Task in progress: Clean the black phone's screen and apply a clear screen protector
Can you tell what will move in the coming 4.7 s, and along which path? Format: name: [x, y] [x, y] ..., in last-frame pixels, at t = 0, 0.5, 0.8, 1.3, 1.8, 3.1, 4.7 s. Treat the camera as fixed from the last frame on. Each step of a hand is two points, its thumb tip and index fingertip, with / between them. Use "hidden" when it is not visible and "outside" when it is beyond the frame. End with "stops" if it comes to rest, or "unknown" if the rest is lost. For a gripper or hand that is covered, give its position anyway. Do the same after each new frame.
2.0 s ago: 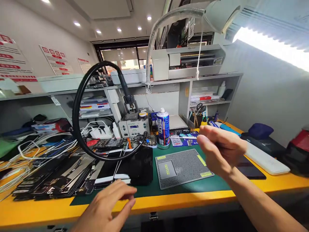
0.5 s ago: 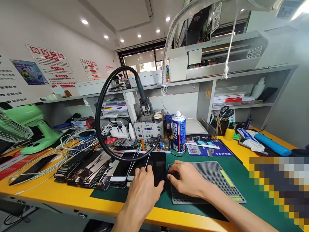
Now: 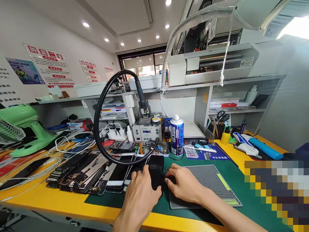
phone screen with silver back and black flex cable: [103, 180] [103, 180] [103, 180] [104, 179] [100, 186] hidden [196, 226]
left hand: [155, 186]/[148, 170] [157, 185]/[150, 167] [158, 185]/[152, 172] [96, 188]/[100, 183] [97, 203]/[96, 194] unknown
right hand: [168, 178]/[166, 180] [168, 179]/[164, 176] [166, 178]/[162, 176] [166, 177]/[163, 174] [165, 177]/[163, 175] [164, 170]/[165, 171] outside/[188, 198]

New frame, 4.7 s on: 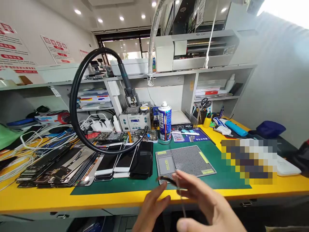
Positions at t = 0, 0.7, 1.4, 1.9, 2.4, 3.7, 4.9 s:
phone screen with silver back and black flex cable: [180, 192] [192, 160] [189, 162] [183, 160] [181, 161] [189, 160] [192, 161]
black phone screen with gray back and orange ribbon: [90, 175] [90, 175] [90, 175] [90, 175] [83, 185] [139, 159] [98, 186]
left hand: [160, 211]/[164, 184] [170, 190]/[172, 181] [177, 193]/[182, 183] [84, 194]/[92, 179] [65, 214]/[79, 198] [128, 178]/[140, 169] [76, 215]/[91, 203]
right hand: [178, 220]/[174, 172] [198, 174]/[189, 150] [195, 171]/[183, 148] [192, 167]/[181, 148] [188, 169]/[178, 150] [191, 170]/[180, 152] [195, 170]/[184, 151]

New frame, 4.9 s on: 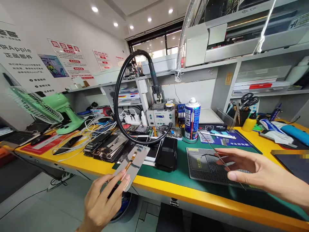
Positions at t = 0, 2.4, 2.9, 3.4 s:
phone screen with silver back and black flex cable: [225, 165] hidden [219, 168] [231, 160]
black phone screen with gray back and orange ribbon: [131, 166] [94, 178] [106, 178] [187, 179]
left hand: [117, 182]/[128, 177] [79, 199]/[80, 197] [89, 194]/[88, 194] [175, 199]/[189, 195]

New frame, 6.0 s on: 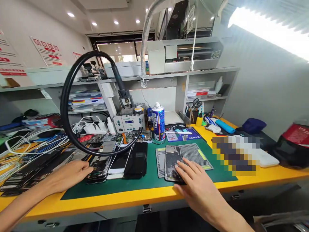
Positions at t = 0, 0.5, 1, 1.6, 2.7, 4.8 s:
black phone screen with gray back and orange ribbon: [173, 164] [173, 162] [179, 137] [171, 150] [174, 159] hidden
right hand: [178, 185]/[173, 171] [179, 181]/[172, 178] [193, 134]/[192, 136] [184, 144]/[186, 148] [186, 156]/[191, 155] [212, 122]/[214, 121]

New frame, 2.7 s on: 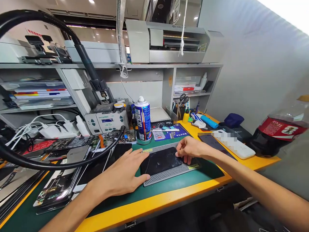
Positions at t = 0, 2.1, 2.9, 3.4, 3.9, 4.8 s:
white cleaning cloth: [199, 124] [197, 122] [178, 129] [154, 137] [151, 139] [152, 136]
right hand: [175, 156]/[179, 154] [199, 118]/[201, 117] [176, 142]/[174, 143] unknown

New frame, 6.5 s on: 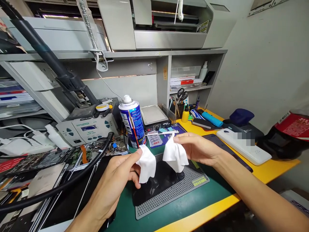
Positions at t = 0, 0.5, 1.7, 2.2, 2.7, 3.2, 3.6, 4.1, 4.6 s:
white cleaning cloth: [146, 163] [146, 164] [152, 164] [149, 159] [154, 162] [160, 165] [153, 164] [153, 161] [156, 160]
white cleaning cloth: [175, 155] [175, 156] [167, 187] stops
left hand: [145, 153]/[149, 165] [143, 153]/[149, 160] [147, 151]/[151, 178] [149, 154]/[154, 174] [148, 153]/[153, 173] [148, 154]/[152, 162] [145, 160]/[146, 154] [145, 156]/[145, 151] [144, 154]/[141, 164]
right hand: [171, 141]/[173, 146] [179, 140]/[176, 141] [151, 163]/[154, 167] [153, 166]/[155, 171] [162, 162]/[165, 161] [171, 151]/[168, 152] [159, 157]/[161, 152] [163, 152]/[157, 150] [162, 155]/[167, 160]

